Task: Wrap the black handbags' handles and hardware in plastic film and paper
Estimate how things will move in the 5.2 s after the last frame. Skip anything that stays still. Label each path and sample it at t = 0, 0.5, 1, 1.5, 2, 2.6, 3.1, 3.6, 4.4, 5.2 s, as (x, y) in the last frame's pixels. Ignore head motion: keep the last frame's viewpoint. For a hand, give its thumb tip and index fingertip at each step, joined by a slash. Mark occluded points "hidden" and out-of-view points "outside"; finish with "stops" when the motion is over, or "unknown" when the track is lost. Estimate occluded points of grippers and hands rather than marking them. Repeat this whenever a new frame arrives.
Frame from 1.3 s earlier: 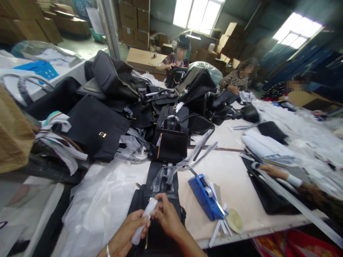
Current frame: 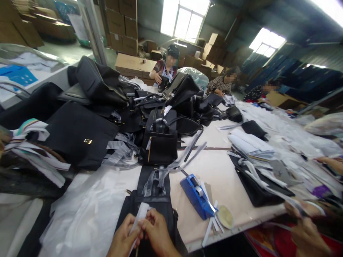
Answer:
folded white wrapping paper: (138, 222) (144, 222) (149, 224) (148, 219) (145, 216) (149, 220) (149, 219) (139, 219) (132, 220) (131, 217)
left hand: (143, 223)/(141, 229) (147, 226)/(144, 232) (150, 230)/(151, 228) (142, 227)/(146, 228) (140, 225)/(143, 225) (142, 229)/(146, 224) (141, 229)/(146, 223) (142, 219)/(141, 221) (138, 216)/(140, 215) (136, 214)/(139, 216)
right hand: (140, 221)/(143, 224) (138, 224)/(142, 221) (151, 210)/(151, 212) (150, 206)/(150, 202) (156, 198)/(150, 199) (147, 209)/(150, 209) (147, 212)/(151, 211) (149, 207)/(148, 210) (146, 203)/(143, 211) (139, 206)/(136, 210)

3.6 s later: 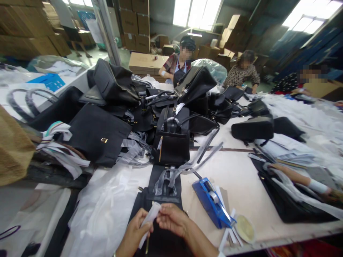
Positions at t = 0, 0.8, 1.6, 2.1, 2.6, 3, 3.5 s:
black handbag with gold zipper: (160, 233) (160, 233) (160, 233) (160, 233) (160, 233) (159, 218) (163, 226)
folded white wrapping paper: (150, 221) (143, 220) (144, 217) (144, 217) (149, 215) (144, 217) (145, 220)
left hand: (152, 221)/(151, 222) (148, 218)/(151, 217) (147, 216)/(149, 217) (146, 215)/(146, 220) (149, 217)/(146, 210) (145, 226)/(144, 205) (142, 235)/(139, 214)
right hand: (159, 210)/(158, 213) (156, 205)/(154, 213) (149, 207)/(147, 210) (147, 215)/(145, 218) (146, 214)/(148, 220) (149, 224)/(148, 230) (189, 220)/(187, 220)

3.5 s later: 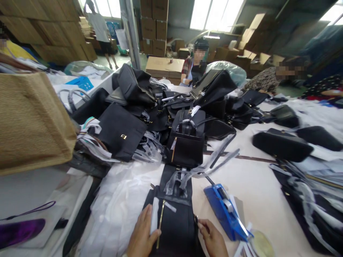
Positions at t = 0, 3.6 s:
black handbag with gold zipper: (173, 225) (182, 205)
left hand: (154, 229)/(151, 209) outside

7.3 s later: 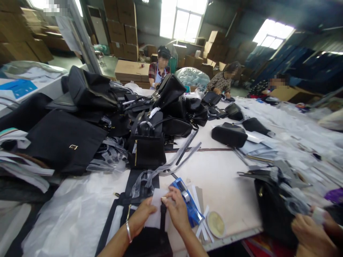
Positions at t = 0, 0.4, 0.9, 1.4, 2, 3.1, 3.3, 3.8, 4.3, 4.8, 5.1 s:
white wrapping paper sheet: (157, 209) (163, 214) (166, 218) (167, 217) (165, 217) (168, 217) (168, 217) (173, 209) (173, 208) (179, 206) (181, 205)
left hand: (159, 211)/(165, 197) (165, 210)/(167, 199) (168, 208)/(169, 201) (169, 207)/(169, 202) (167, 206)/(169, 201) (171, 224)/(177, 215) (173, 225)/(177, 219) (180, 206)/(180, 202) (176, 203)/(176, 203) (175, 213)/(181, 204) (178, 217)/(183, 206)
right hand: (167, 199)/(166, 199) (169, 198)/(168, 199) (171, 200)/(172, 196) (171, 199)/(171, 198) (172, 202)/(169, 199) (177, 201)/(178, 209) (178, 201)/(178, 208) (179, 201)/(179, 206) (180, 201)/(179, 204) (182, 201)/(182, 204) (185, 202)/(183, 206)

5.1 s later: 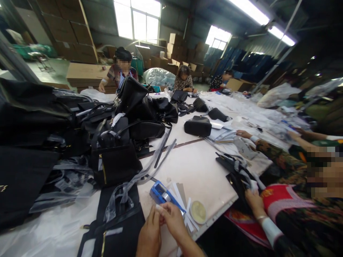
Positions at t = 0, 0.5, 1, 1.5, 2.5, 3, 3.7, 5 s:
white wrapping paper sheet: (159, 211) (154, 229) (152, 228) (151, 230) (148, 232) (150, 227) (141, 238) (148, 236)
left hand: (157, 224)/(161, 210) (161, 216)/(160, 217) (158, 216)/(156, 219) (156, 216)/(155, 218) (153, 216)/(154, 218) (156, 214)/(156, 220) (148, 213)/(150, 215) (147, 216)/(154, 213)
right hand: (160, 206)/(160, 211) (161, 215)/(158, 217) (182, 208)/(181, 210) (189, 217)/(188, 222) (159, 216)/(157, 204) (157, 218)/(157, 209) (153, 217)/(149, 214) (153, 214)/(156, 220)

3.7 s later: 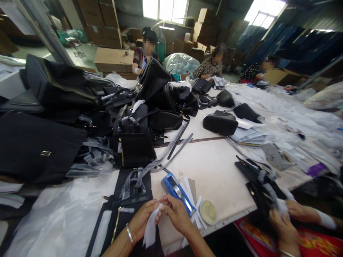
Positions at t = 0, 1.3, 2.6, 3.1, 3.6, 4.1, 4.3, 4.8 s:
white wrapping paper sheet: (152, 224) (158, 224) (158, 222) (161, 222) stops
left hand: (160, 203)/(161, 205) (159, 206)/(166, 204) (161, 218)/(164, 223) (165, 218)/(164, 228) stops
right hand: (164, 208)/(161, 204) (164, 205)/(167, 211) (155, 239)/(157, 219) (202, 211)/(199, 207) (196, 211)/(195, 213) (198, 217)/(200, 221) (197, 216)/(197, 216) (197, 214)/(198, 221)

